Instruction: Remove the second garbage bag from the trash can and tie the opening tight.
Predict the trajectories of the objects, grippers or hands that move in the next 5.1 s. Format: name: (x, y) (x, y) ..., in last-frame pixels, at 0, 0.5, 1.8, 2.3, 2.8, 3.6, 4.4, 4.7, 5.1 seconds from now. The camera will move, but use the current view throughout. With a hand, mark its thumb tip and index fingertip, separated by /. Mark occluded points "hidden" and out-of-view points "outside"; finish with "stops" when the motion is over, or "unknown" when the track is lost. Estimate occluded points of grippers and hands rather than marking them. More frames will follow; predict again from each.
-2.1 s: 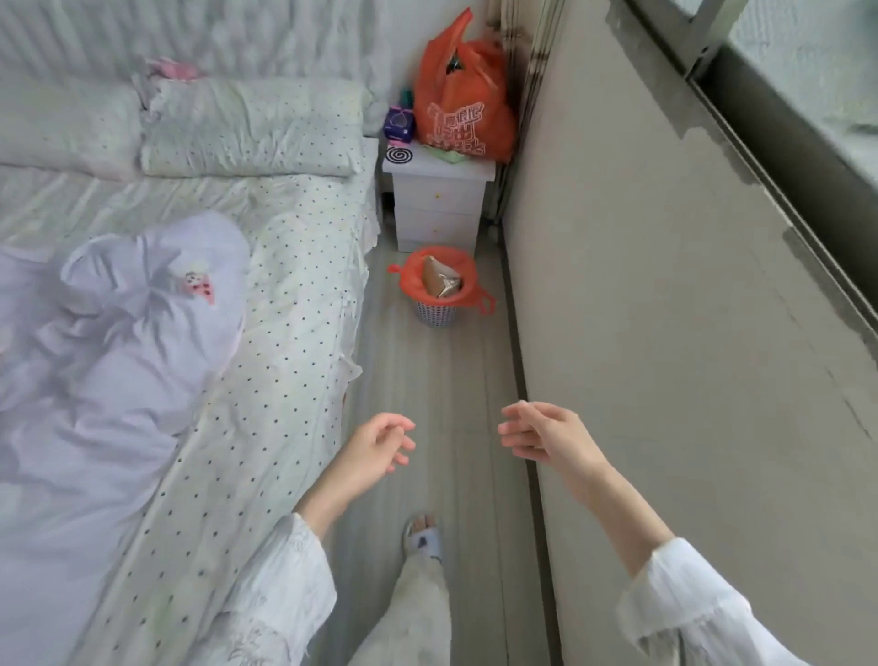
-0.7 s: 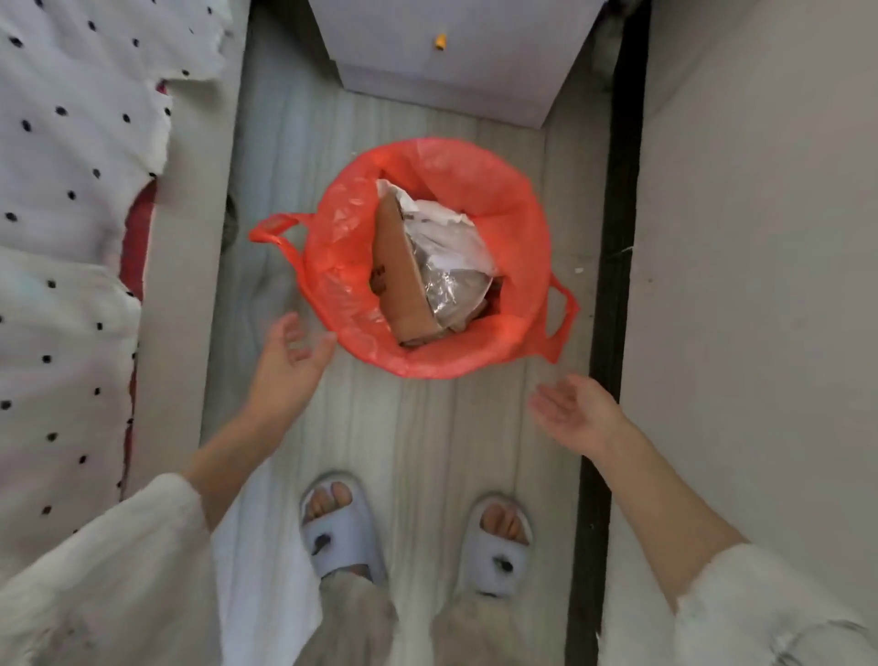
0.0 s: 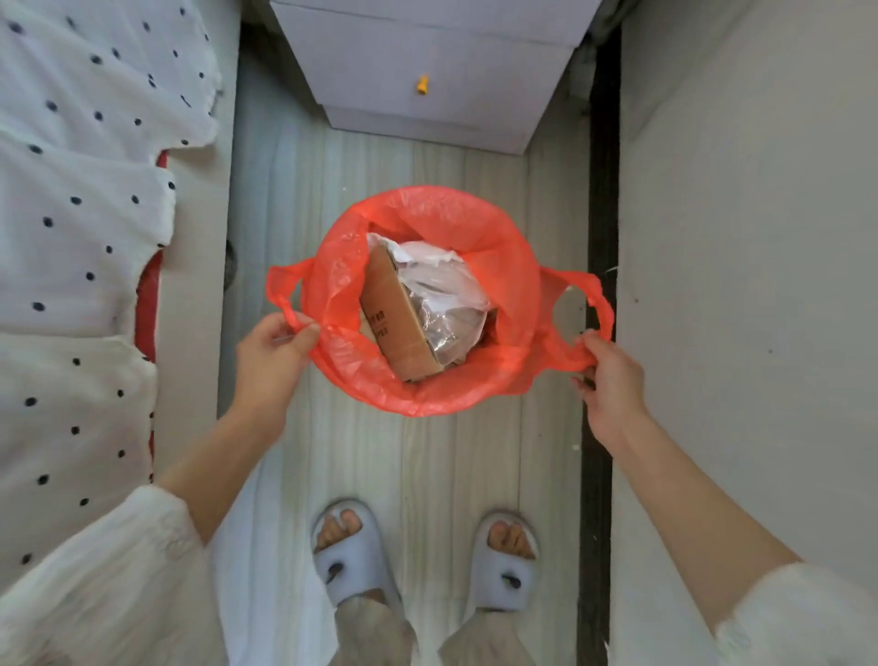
orange plastic garbage bag: (425, 302) (430, 307) hidden hidden hidden hidden outside outside outside
lavender perforated trash basket: hidden hidden (415, 373) (449, 401) (519, 375) stops
left hand: (317, 327)/(317, 323) (296, 249)/(297, 241) unknown
right hand: (580, 336)/(575, 340) (606, 242)/(589, 245) unknown

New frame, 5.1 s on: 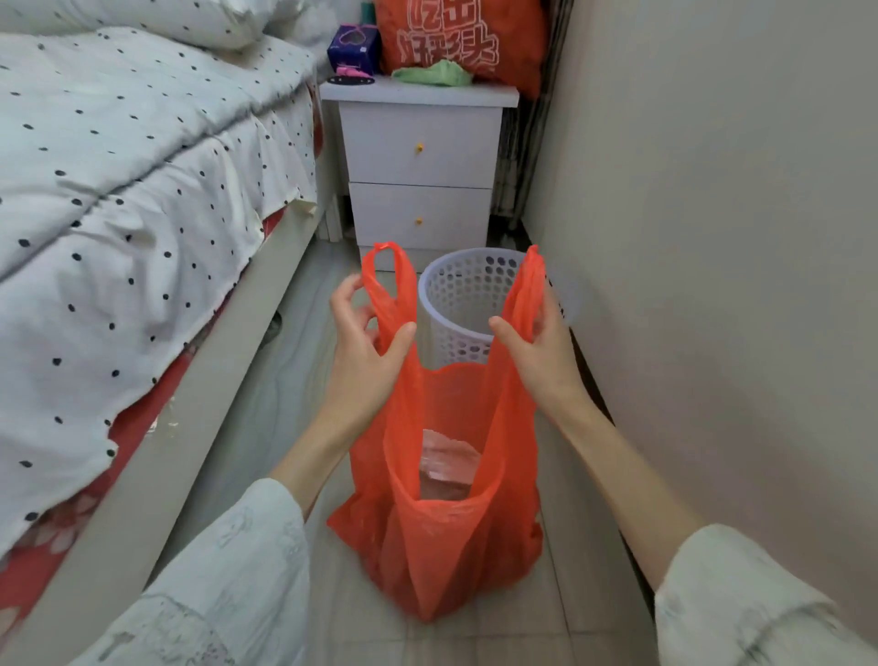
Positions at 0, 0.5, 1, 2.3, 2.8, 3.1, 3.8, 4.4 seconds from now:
orange plastic garbage bag: (439, 488) (438, 507) (434, 513) (402, 514) (403, 563) (402, 556) (398, 561) (411, 563)
left hand: (416, 324)/(373, 272) (425, 414)/(418, 385) (337, 373)/(353, 394) (329, 388)/(337, 409) (381, 420)/(387, 441) (389, 420)/(400, 448) (394, 481)/(390, 489) (415, 476)/(434, 489)
right hand: (491, 321)/(523, 263) (488, 396)/(508, 408) (558, 365)/(535, 402) (485, 383)/(472, 411) (451, 428)/(434, 446) (428, 455)/(441, 456) (426, 453)/(446, 475) (450, 431)/(450, 416)

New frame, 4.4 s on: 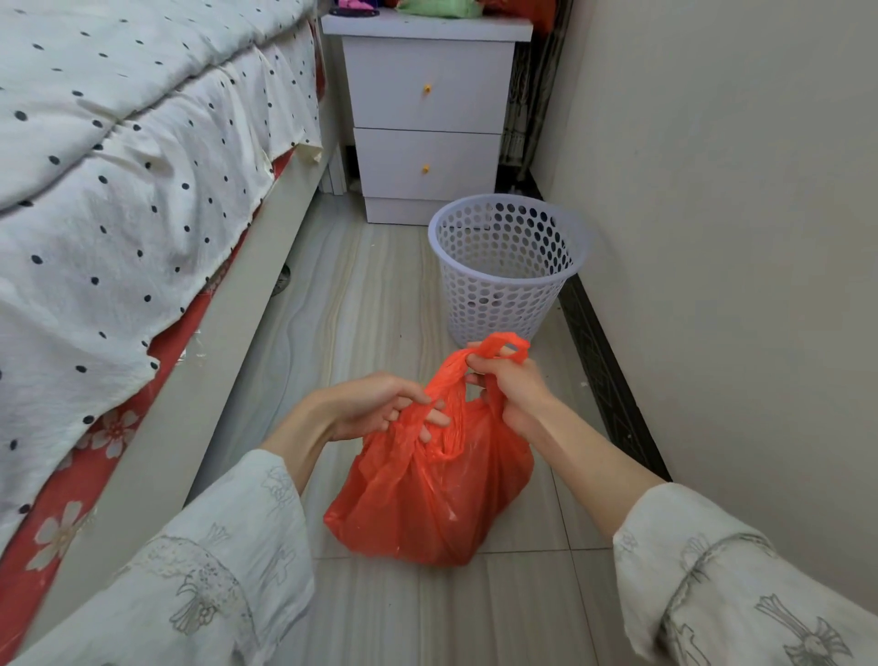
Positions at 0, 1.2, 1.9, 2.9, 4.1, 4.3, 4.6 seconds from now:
orange plastic garbage bag: (429, 478) (443, 447) (456, 507) (462, 511) (467, 489) (448, 532) (448, 551)
left hand: (433, 401)/(450, 414) (375, 313)/(395, 327) (316, 379)/(332, 400) (426, 389)/(436, 414) (406, 331)/(410, 351) (407, 331)/(423, 347) (440, 403)/(424, 381)
right hand: (463, 363)/(464, 348) (511, 341)/(517, 336) (624, 370)/(606, 400) (526, 400)/(505, 411) (446, 438)/(442, 452) (414, 451)/(420, 466) (434, 423)/(451, 457)

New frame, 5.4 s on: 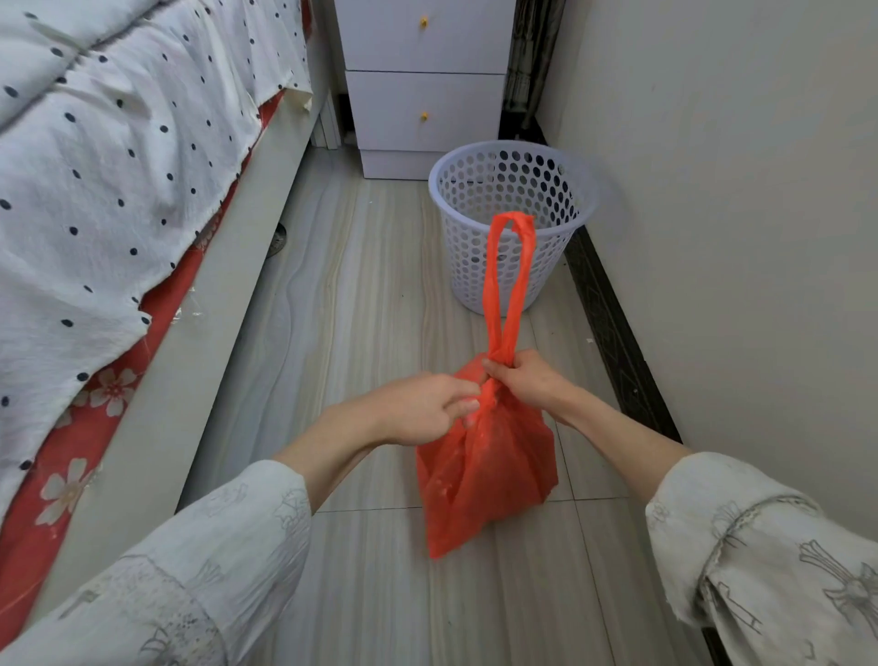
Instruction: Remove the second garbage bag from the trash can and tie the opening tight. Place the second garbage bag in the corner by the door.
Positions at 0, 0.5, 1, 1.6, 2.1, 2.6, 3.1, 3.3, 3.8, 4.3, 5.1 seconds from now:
orange plastic garbage bag: (486, 460) (481, 468) (478, 480) (469, 477) (452, 462) (460, 459) (477, 449) (511, 433) (504, 453) hidden hidden
left hand: (478, 398)/(470, 422) (451, 404)/(461, 406) (472, 427)/(474, 421) (474, 409)/(466, 416) (460, 401)/(462, 409) (449, 412)/(459, 384) (473, 396)/(461, 401) (494, 399)/(482, 405) (461, 434)/(450, 455) unknown
right hand: (480, 361)/(479, 383) (473, 386)/(480, 402) (480, 418)/(481, 421) (484, 408)/(482, 404) (468, 388)/(456, 381) (469, 405)/(464, 399) (493, 358)/(499, 356) (524, 348)/(529, 341) (524, 370)/(523, 367) (481, 33)/(476, 66) unknown

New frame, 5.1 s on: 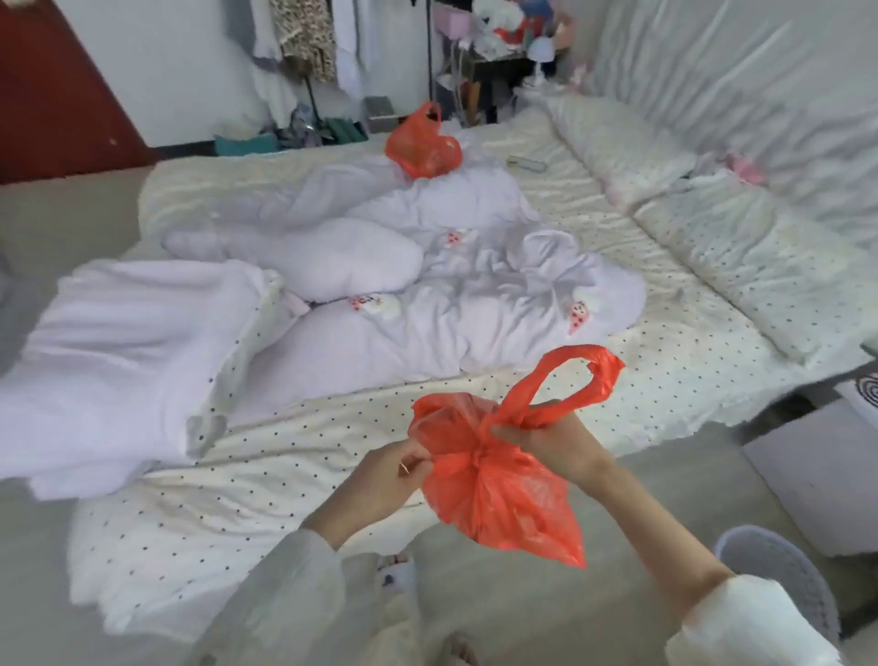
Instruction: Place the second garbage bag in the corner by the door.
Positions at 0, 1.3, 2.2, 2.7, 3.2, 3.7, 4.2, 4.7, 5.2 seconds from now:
orange plastic garbage bag: (497, 477) outside outside outside outside outside outside outside outside
left hand: (431, 463)/(435, 476) outside outside outside outside outside outside outside outside
right hand: (494, 430)/(490, 429) outside outside outside outside outside outside outside outside

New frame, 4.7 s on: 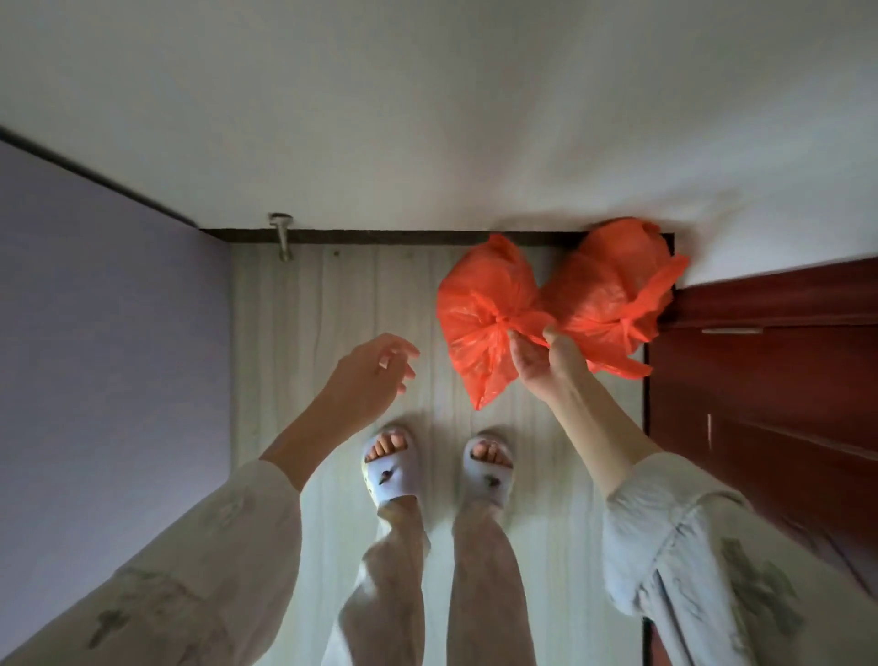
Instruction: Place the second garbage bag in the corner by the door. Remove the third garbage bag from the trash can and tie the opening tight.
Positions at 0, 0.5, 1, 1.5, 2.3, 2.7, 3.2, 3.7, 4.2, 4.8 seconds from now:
left hand: (399, 351)/(420, 357) (399, 377)/(417, 382) (331, 576)/(365, 571) unknown
right hand: (540, 328)/(525, 326) (530, 297)/(510, 299) (544, 482)/(512, 475) unknown

